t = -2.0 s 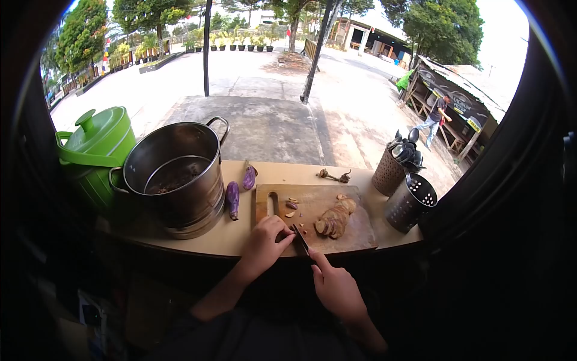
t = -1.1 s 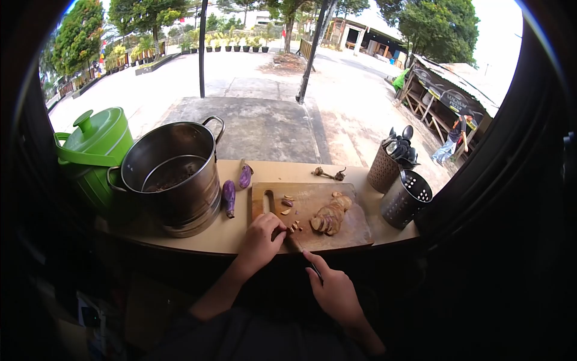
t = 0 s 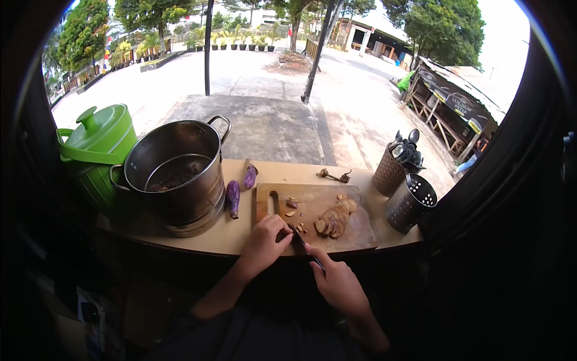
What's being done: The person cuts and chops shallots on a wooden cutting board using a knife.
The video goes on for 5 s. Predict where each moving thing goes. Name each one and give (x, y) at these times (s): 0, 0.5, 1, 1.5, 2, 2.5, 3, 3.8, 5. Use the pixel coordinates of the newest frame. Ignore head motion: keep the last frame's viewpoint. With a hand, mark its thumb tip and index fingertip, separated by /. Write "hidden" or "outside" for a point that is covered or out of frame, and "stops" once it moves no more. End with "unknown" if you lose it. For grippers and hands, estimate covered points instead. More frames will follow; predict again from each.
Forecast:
right hand: (312, 266)/(309, 249) (312, 264)/(313, 245) (310, 271)/(310, 250) (307, 266)/(306, 246) (308, 264)/(306, 245) (312, 264)/(313, 244) (309, 268)/(308, 249) (309, 262)/(308, 244) (309, 254)/(308, 239)

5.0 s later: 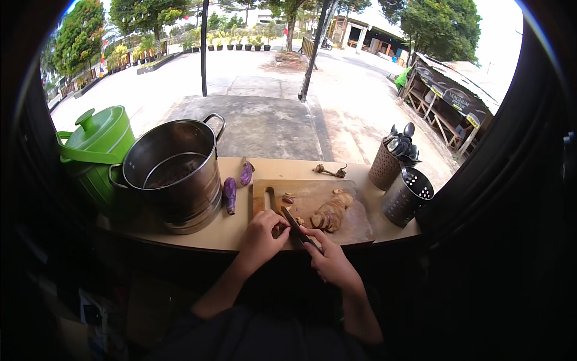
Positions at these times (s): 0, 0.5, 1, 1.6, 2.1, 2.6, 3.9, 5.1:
black-handled kitchen knife: (302, 236) (301, 240) (307, 234) (302, 246) (308, 245) (297, 246) (292, 230) (297, 238)
pale shallot clove: (288, 208) (288, 208) (288, 208) (285, 209) (289, 225) stops
left hand: (287, 230)/(284, 228) (288, 230)/(284, 227) (287, 229)/(286, 224) (283, 212)/(282, 206) (288, 228)/(283, 222) stops
right hand: (305, 248)/(304, 234) (305, 251)/(303, 236) (307, 249)/(306, 228) (309, 265)/(306, 245) (310, 258)/(314, 236) (301, 263)/(303, 245) (293, 243)/(296, 227) (299, 251)/(303, 235)

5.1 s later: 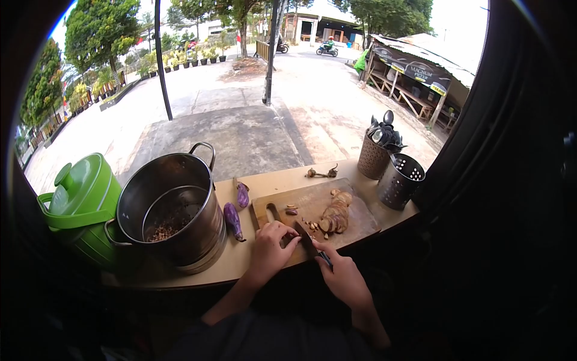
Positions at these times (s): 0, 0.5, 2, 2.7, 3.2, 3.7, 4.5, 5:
right hand: (318, 260)/(317, 243) (310, 259)/(309, 243) (312, 260)/(311, 244) (311, 262)/(310, 247) (313, 259)/(312, 245) (316, 270)/(313, 254) (311, 260)/(309, 245) (322, 259)/(321, 242)

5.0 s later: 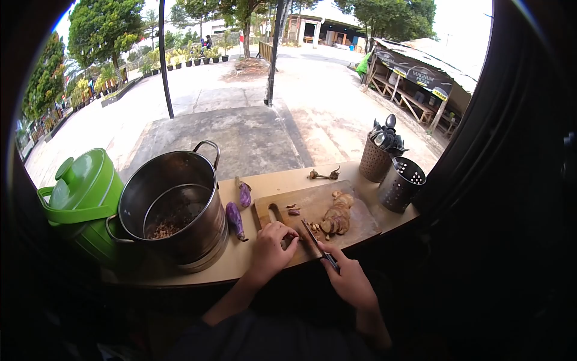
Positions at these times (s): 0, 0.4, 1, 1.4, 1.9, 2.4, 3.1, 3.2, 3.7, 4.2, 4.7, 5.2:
black-handled kitchen knife: (320, 249) (315, 254) (308, 245) (318, 253) (322, 256) (355, 259) (355, 239) (355, 237) (375, 252) (368, 260) (329, 266) (337, 252)
purple shallot clove: (294, 212) (294, 212) (294, 212) (294, 212) (294, 212) (294, 212) (294, 212) (294, 212) (294, 212) (295, 215) (292, 236) (298, 238)
left hand: (296, 240)/(293, 236) (295, 240)/(292, 237) (295, 240)/(292, 236) (296, 239)/(293, 235) (317, 265)/(322, 245) (313, 257)/(312, 229) (312, 250)/(308, 228) (310, 247)/(307, 227) (293, 216)/(293, 208) (296, 221)/(292, 216) (293, 240)/(290, 234) (297, 242)/(295, 237)
right hand: (323, 260)/(323, 242) (320, 267)/(318, 251) (313, 257)/(310, 241) (323, 269)/(323, 248) (325, 270)/(339, 258) (357, 275)/(367, 267) (362, 248)/(367, 244) (362, 247)/(367, 243) (381, 269)/(381, 264) (374, 276)/(376, 269) (341, 277)/(342, 263) (343, 261)/(348, 248)

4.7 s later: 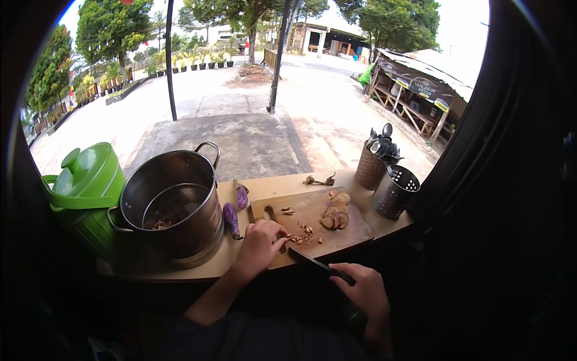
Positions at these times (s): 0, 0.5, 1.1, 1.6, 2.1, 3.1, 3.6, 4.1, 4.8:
black-handled kitchen knife: (320, 267) (328, 254) (320, 263) (319, 260) (313, 262) (314, 258) (311, 261) (310, 253) (311, 261)
purple shallot clove: (286, 237) (292, 239) (294, 242) (297, 243) (294, 245) stops
right hand: (332, 278)/(333, 265) (334, 263)/(340, 251) (328, 273)/(331, 261) (324, 274)/(328, 256) (319, 275)/(318, 262) (320, 266)/(321, 254) (317, 273)/(317, 261) (318, 265)/(319, 255) (316, 272)/(317, 261)

